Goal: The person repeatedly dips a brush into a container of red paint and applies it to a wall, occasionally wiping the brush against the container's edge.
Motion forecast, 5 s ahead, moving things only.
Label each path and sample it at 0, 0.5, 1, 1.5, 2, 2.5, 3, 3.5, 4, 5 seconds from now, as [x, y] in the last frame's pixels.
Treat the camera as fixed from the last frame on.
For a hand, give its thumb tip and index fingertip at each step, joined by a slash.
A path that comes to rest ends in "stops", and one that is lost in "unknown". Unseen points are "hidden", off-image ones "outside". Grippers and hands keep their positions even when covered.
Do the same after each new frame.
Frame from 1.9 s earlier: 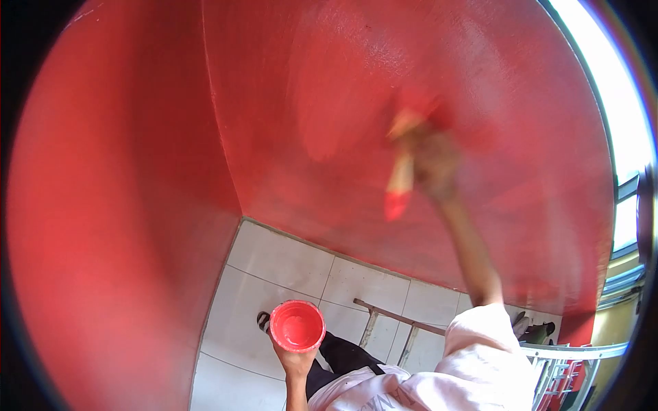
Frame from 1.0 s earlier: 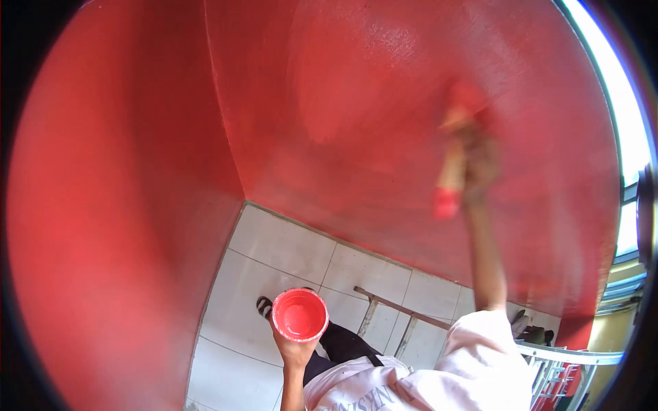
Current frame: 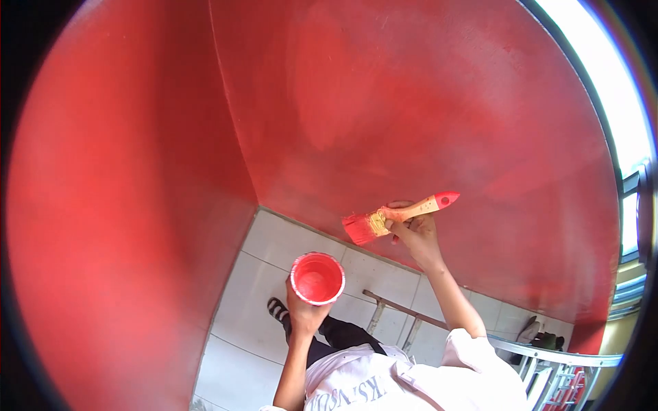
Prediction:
paintbrush with red-tipped wooden handle: [398, 216] [381, 173] [361, 132] [355, 94] [322, 59] [299, 49] [322, 76] [353, 85] [338, 160] [343, 212]
small plastic tub of red paint: [317, 278] [311, 292] [294, 294] [273, 292] [264, 289] [262, 290] [265, 294] [266, 302] [274, 306] [289, 313]
left hand: [339, 292]/[303, 266] [330, 306]/[297, 280] [316, 307]/[283, 284] [294, 304]/[262, 280] [286, 302]/[252, 279] [284, 300]/[251, 279] [287, 303]/[254, 281] [290, 310]/[256, 288] [298, 314]/[262, 293] [314, 324]/[277, 299]
right hand: [388, 221]/[385, 205] [388, 175]/[376, 165] [369, 139]/[354, 128] [358, 94]/[343, 79] [325, 65]/[305, 47] [300, 54]/[282, 44] [313, 69]/[306, 51] [334, 80]/[336, 53] [339, 158]/[330, 147] [349, 213]/[341, 207]

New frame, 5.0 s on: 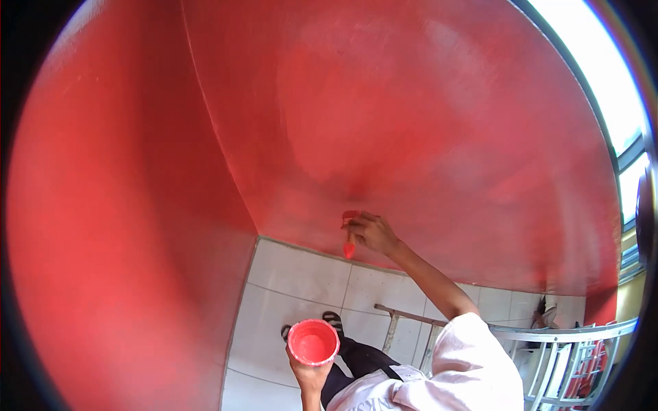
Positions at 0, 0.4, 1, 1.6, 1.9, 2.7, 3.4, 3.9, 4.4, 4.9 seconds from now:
paintbrush with red-tipped wooden handle: [351, 233] [408, 153] [412, 190] [394, 233] [431, 266] outside outside outside [478, 335] [490, 260]
small plastic tub of red paint: [313, 343] [320, 342] [331, 340] [342, 347] [354, 360] outside outside outside [427, 355] [440, 289]
left hand: [339, 350]/[298, 330] [346, 350]/[308, 332] [354, 347]/[323, 331] [369, 356]/[335, 337] [381, 367]/[355, 350] outside outside outside [438, 362]/[422, 341] [453, 305]/[433, 273]
right hand: [356, 234]/[348, 229] [413, 156]/[399, 141] [417, 194]/[407, 183] [400, 235]/[391, 228] [422, 272]/[420, 261] outside outside outside [471, 344]/[471, 325] [498, 262]/[487, 250]

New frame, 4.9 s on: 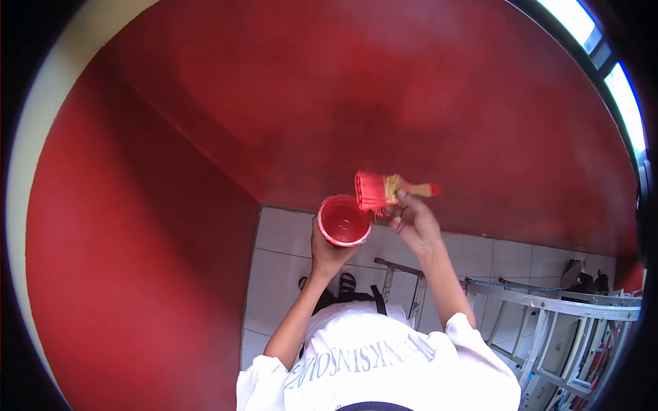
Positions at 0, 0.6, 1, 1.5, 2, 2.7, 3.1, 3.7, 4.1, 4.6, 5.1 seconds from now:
paintbrush with red-tipped wooden handle: [396, 189] [385, 166] [359, 184] [344, 172] [347, 156] [374, 123] [395, 112] [400, 131] [441, 129] [431, 145] [429, 164]
small plastic tub of red paint: [344, 220] [309, 263] [316, 265] [313, 271] [310, 270] [324, 272] [330, 273] [335, 273] stops
left hand: [364, 238]/[332, 204] [330, 271]/[301, 253] [337, 276]/[305, 255] [333, 281]/[302, 260] [329, 279]/[299, 258] [345, 283]/[314, 260] [351, 287]/[321, 261] [353, 285]/[332, 262] [354, 290]/[328, 261] [359, 287]/[331, 256] [359, 288]/[333, 258]
right hand: [402, 189]/[397, 180] [388, 173]/[379, 164] [363, 184]/[353, 179] [353, 168]/[345, 162] [352, 157]/[337, 147] [378, 124]/[365, 117] [390, 106]/[380, 90] [399, 130]/[389, 118] [418, 121]/[417, 108] [421, 132]/[419, 122] [417, 154]/[414, 148]

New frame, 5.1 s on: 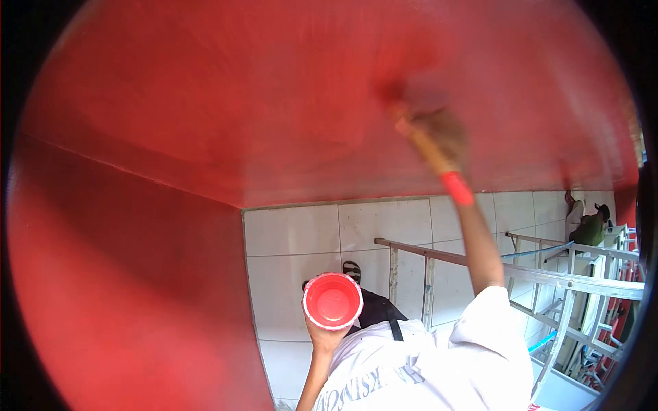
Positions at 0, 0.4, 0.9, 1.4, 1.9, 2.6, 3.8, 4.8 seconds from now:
paintbrush with red-tipped wooden handle: [426, 146] [388, 180] [390, 180] [398, 171] [491, 118] [372, 185] [313, 186] [399, 283]
small plastic tub of red paint: [332, 301] [338, 300] [340, 297] [338, 298] [337, 306] [322, 315] [293, 335] [295, 364]
left hand: [360, 314]/[321, 286] [367, 314]/[327, 282] [366, 313]/[328, 282] [367, 310]/[332, 281] [369, 315]/[335, 291] [353, 324]/[315, 302] [322, 340]/[287, 321] [331, 368]/[297, 352]
right hand: [405, 133]/[401, 126] [385, 182]/[379, 176] [390, 184]/[382, 176] [396, 174]/[392, 165] [474, 105]/[485, 91] [368, 187]/[359, 178] [317, 186]/[300, 179] [393, 285]/[395, 280]

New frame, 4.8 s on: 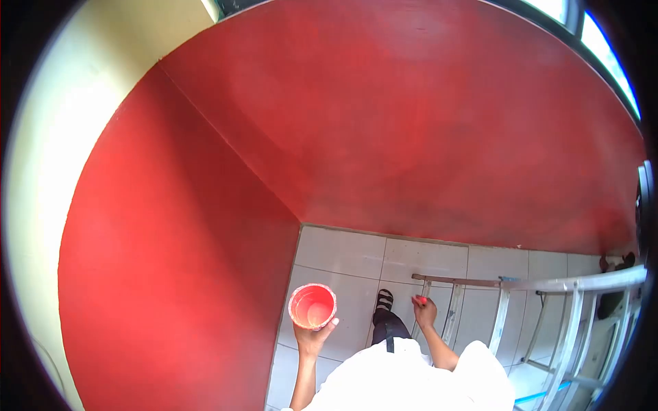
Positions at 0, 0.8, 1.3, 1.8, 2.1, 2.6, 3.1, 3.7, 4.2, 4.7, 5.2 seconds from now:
paintbrush with red-tipped wooden handle: [421, 300] [404, 385] outside outside outside outside outside outside [268, 362] [271, 319] [239, 288]
small plastic tub of red paint: [311, 306] outside outside outside outside outside outside outside [281, 352] [282, 318] [257, 292]
left hand: [340, 320]/[317, 296] outside outside outside outside outside outside outside/[262, 403] [304, 366]/[265, 335] [306, 331]/[262, 301] [277, 307]/[241, 275]
right hand: [415, 301]/[417, 297] [399, 389]/[406, 377] outside outside outside outside outside outside [263, 373]/[254, 364] [272, 330]/[262, 322] [241, 298]/[234, 293]

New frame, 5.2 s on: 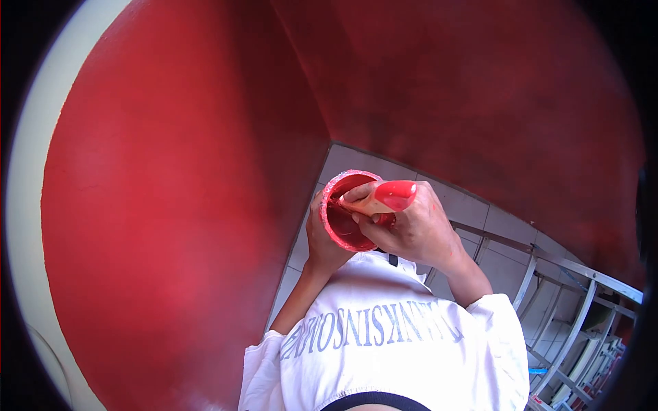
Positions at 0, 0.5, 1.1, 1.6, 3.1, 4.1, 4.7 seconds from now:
paintbrush with red-tipped wooden handle: [368, 203] [334, 138] [343, 132] [349, 137] [352, 140] [371, 137] [388, 173]
small plastic tub of red paint: [357, 211] [292, 174] [274, 214] [311, 262] [314, 251] [295, 199] [334, 192]
left hand: [377, 233]/[341, 186] [321, 193]/[286, 151] [301, 223]/[273, 204] [340, 266]/[303, 252] [346, 250]/[312, 240] [320, 215]/[295, 190] [349, 196]/[333, 185]
right hand: [365, 219]/[362, 210] [326, 144]/[330, 127] [346, 129]/[346, 124] [350, 140]/[350, 130] [350, 142]/[348, 135] [371, 136]/[373, 132] [390, 174]/[391, 169]

